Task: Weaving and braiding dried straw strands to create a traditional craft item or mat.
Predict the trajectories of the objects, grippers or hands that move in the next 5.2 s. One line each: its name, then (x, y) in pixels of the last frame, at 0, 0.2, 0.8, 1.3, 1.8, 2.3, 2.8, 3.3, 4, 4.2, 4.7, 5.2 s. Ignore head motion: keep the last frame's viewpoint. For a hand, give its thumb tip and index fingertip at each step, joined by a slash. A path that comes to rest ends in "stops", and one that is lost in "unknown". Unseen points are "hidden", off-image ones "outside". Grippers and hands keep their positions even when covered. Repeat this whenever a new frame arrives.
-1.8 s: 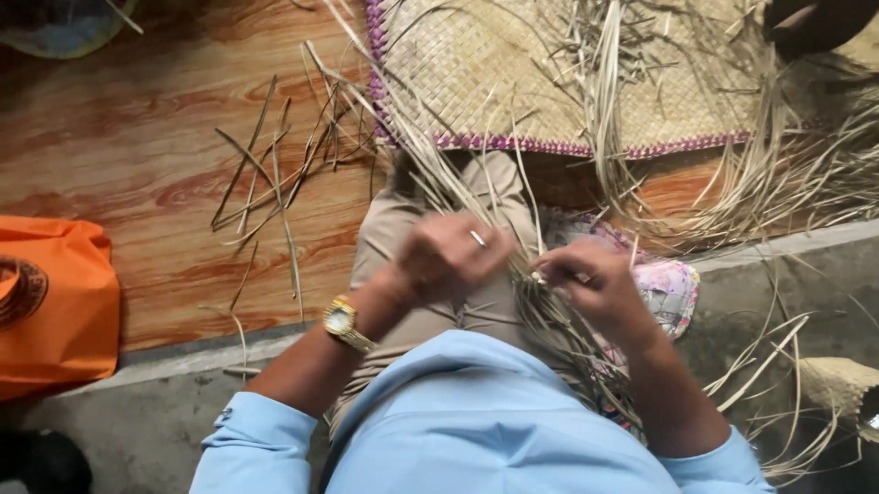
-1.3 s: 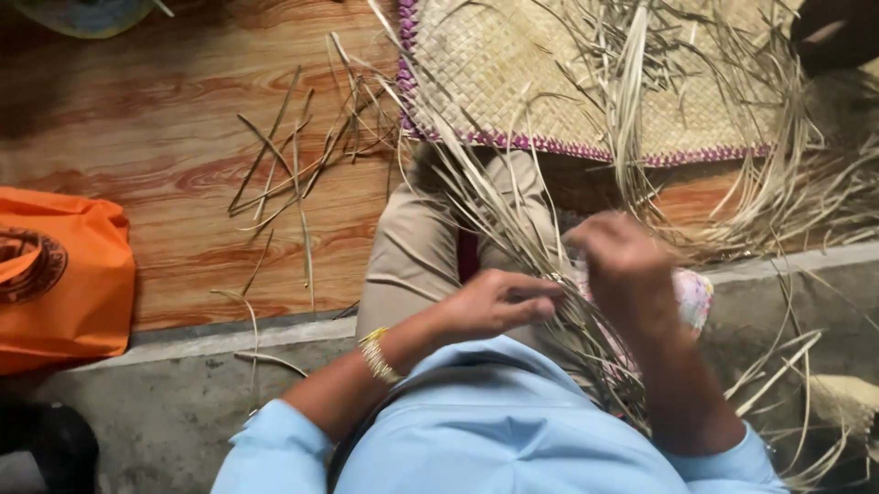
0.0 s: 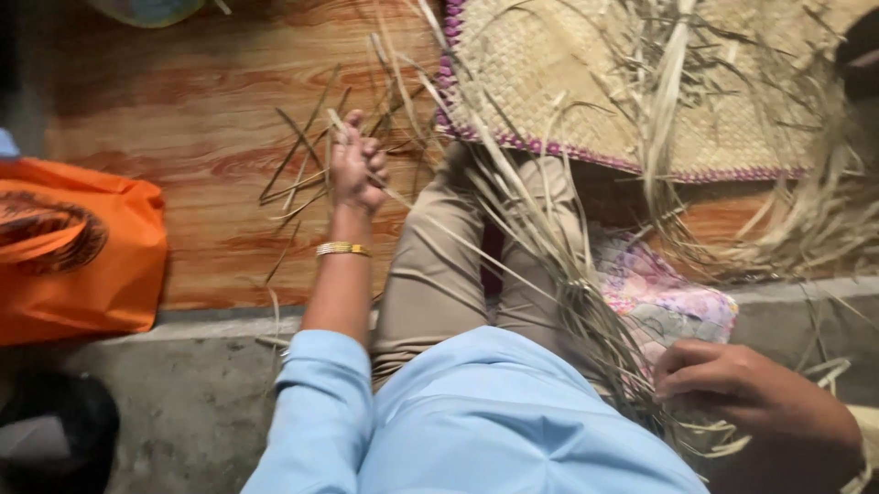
partly woven bundle of dried straw: (577, 288) (577, 288) (577, 288) (577, 288) (577, 288) (577, 288) (577, 261) (575, 262) (574, 260) (576, 259) (600, 274) (600, 274)
single dried straw strand: (460, 240) (425, 235) (612, 239) (582, 204) (581, 277) (546, 316) (563, 267) (568, 255) (565, 255) (566, 250) (571, 243) (594, 257)
left hand: (350, 124)/(358, 115) (359, 112)/(340, 94) (599, 238)/(604, 237) (539, 228)/(538, 231) (566, 256)/(565, 259) (509, 269)/(522, 248) (573, 259)/(565, 254) (564, 256)/(548, 259) (553, 255)/(554, 251) (554, 246)/(556, 244) (552, 225)/(544, 226) (592, 253)/(589, 252)
right hand: (677, 405)/(661, 406) (702, 373)/(666, 373) (611, 251)/(616, 241) (849, 223)/(844, 194) (592, 278)/(589, 286) (592, 339)/(582, 321) (575, 305)/(569, 296) (569, 264)/(571, 253) (570, 266)/(570, 256) (575, 262)/(575, 251) (596, 256)/(604, 243) (598, 259)/(611, 250)

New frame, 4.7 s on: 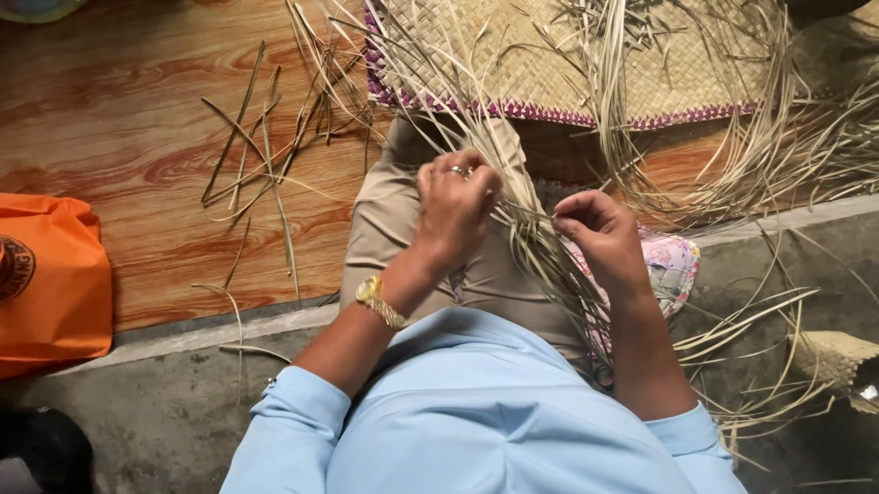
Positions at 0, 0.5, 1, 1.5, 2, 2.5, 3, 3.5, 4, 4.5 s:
single dried straw strand: (525, 210) (549, 222) (546, 227) (550, 229) (556, 233) (550, 227) (544, 232) (567, 223) (580, 198) (525, 217)
left hand: (502, 194)/(494, 196) (545, 218)/(544, 217) (540, 226)/(538, 227) (545, 222)/(545, 222) (547, 229)/(550, 226) (545, 228)/(544, 231) (542, 230)/(538, 239) (535, 237)/(527, 249) (536, 220)/(528, 235) (523, 211)/(518, 225)
right hand: (553, 221)/(559, 206) (554, 223)/(566, 212) (548, 229)/(565, 217) (555, 230)/(573, 221) (558, 235)/(577, 225) (557, 230)/(558, 218) (546, 242)/(544, 227) (637, 183)/(632, 196) (651, 187)/(652, 166) (520, 235)/(522, 224)

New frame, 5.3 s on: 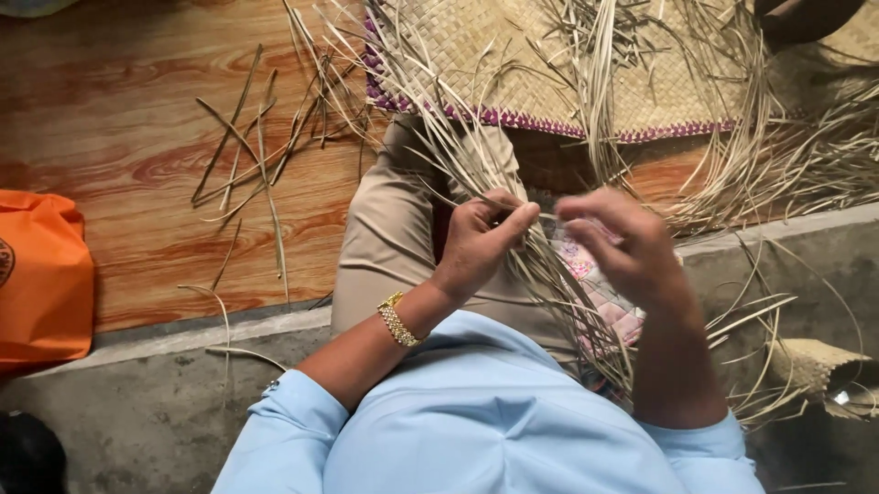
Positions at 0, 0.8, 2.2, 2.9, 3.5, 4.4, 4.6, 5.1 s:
partly woven bundle of dried straw: (523, 240) (523, 240) (520, 229) (518, 238) (519, 239) (506, 212) (494, 212) (506, 218)
single dried straw strand: (547, 215) (503, 207) (524, 223) hidden hidden hidden hidden hidden
left hand: (538, 206)/(535, 222) (417, 118)/(414, 118) (517, 224)/(510, 219) (509, 236)/(515, 232) (508, 242)/(505, 238) (497, 223)/(497, 220) (488, 221)/(487, 217) (502, 227)/(503, 221)
right hand: (574, 221)/(563, 208) (565, 260)/(564, 264) (527, 225)/(531, 216) (521, 243)/(526, 233) (523, 245)/(527, 235) (511, 212)/(517, 207) (501, 212)/(505, 209) (510, 205)/(512, 200)

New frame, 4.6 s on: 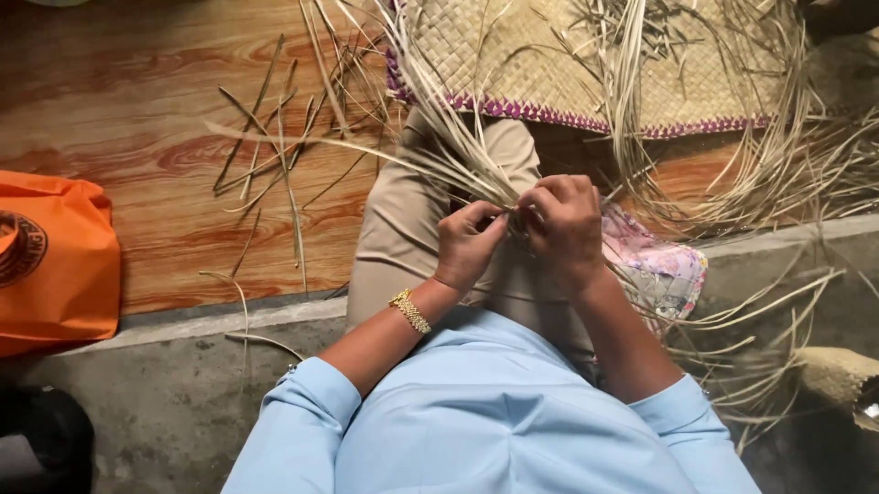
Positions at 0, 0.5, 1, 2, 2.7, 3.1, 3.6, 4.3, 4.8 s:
partly woven bundle of dried straw: (514, 210) (526, 216) (534, 222) (543, 225) (544, 230) (550, 225) stops
left hand: (506, 218)/(505, 215) (520, 224)/(521, 218) (530, 217)/(528, 214) (538, 222)/(539, 213) (542, 226)/(542, 220) (546, 231)/(542, 226) (539, 221)/(536, 215) (543, 230)/(544, 224) (544, 234)/(542, 228)
right hand: (520, 210)/(524, 206) (529, 202)/(531, 197) (537, 229)/(543, 227) (549, 202)/(549, 198) (544, 242)/(544, 236) (563, 223)/(570, 224) (551, 219)/(556, 214) (548, 222)/(552, 210) (553, 228)/(551, 218)

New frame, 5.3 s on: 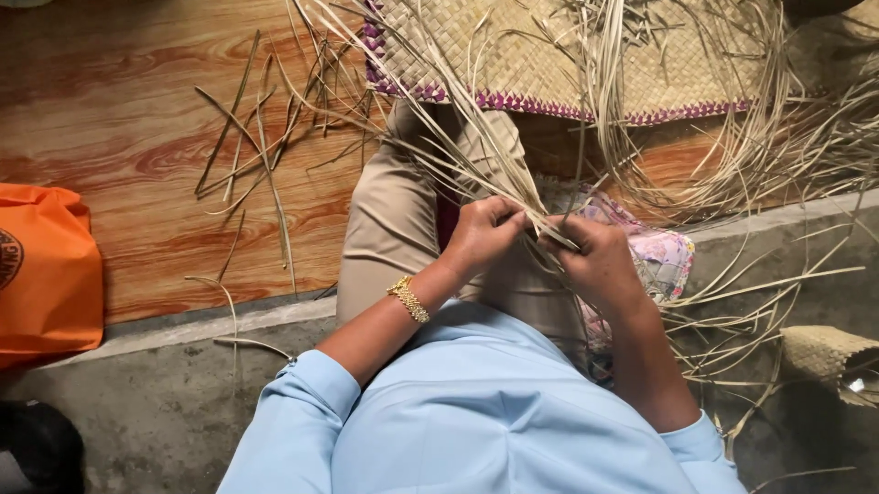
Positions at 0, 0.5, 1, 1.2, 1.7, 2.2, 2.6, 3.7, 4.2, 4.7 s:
partly woven bundle of dried straw: (536, 222) (534, 215) (538, 223) (538, 221) (532, 212) (525, 205) (527, 204) (533, 216) (540, 223) (540, 208)
right hand: (544, 245)/(546, 235) (537, 209)/(548, 205) (543, 236)/(545, 231) (535, 237)/(541, 229) (538, 213)/(544, 201) (533, 215)/(536, 184) (532, 211)/(532, 198) (538, 235)/(562, 237) (535, 224)/(541, 220) (551, 215)/(561, 197)

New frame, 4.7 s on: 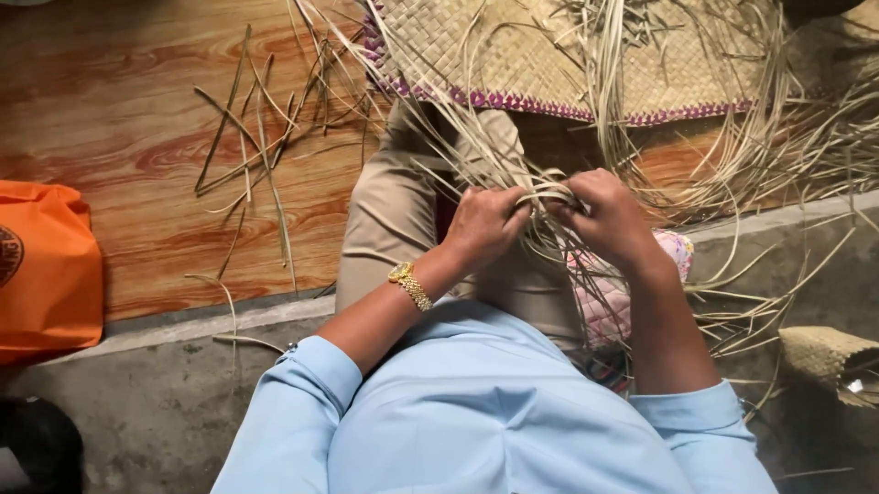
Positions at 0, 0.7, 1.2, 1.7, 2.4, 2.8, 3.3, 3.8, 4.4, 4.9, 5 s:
partly woven bundle of dried straw: (537, 204) (536, 226) (534, 228) (530, 211) (536, 226) (542, 218) (523, 232) (532, 236) (538, 227) stops
single dried straw strand: hidden hidden hidden hidden hidden hidden hidden (638, 177) (663, 206) (490, 227) (489, 214)
left hand: (535, 210)/(522, 210) (526, 218)/(513, 213) (523, 230)/(520, 221) (530, 205)/(525, 209) (371, 95)/(353, 123) (556, 229)/(584, 183) (529, 248)/(542, 210) (516, 270)/(568, 236) (612, 261)/(622, 248) (422, 70)/(440, 82) (381, 59)/(399, 67)
right hand: (548, 212)/(558, 194) (535, 249)/(542, 246) (533, 262)/(538, 253) (528, 259)/(538, 235) (548, 276)/(556, 266) (537, 259)/(551, 196) (583, 368)/(588, 366) (645, 161)/(649, 150) (689, 199)/(689, 194) (540, 317)/(541, 310) (541, 328)/(545, 323)

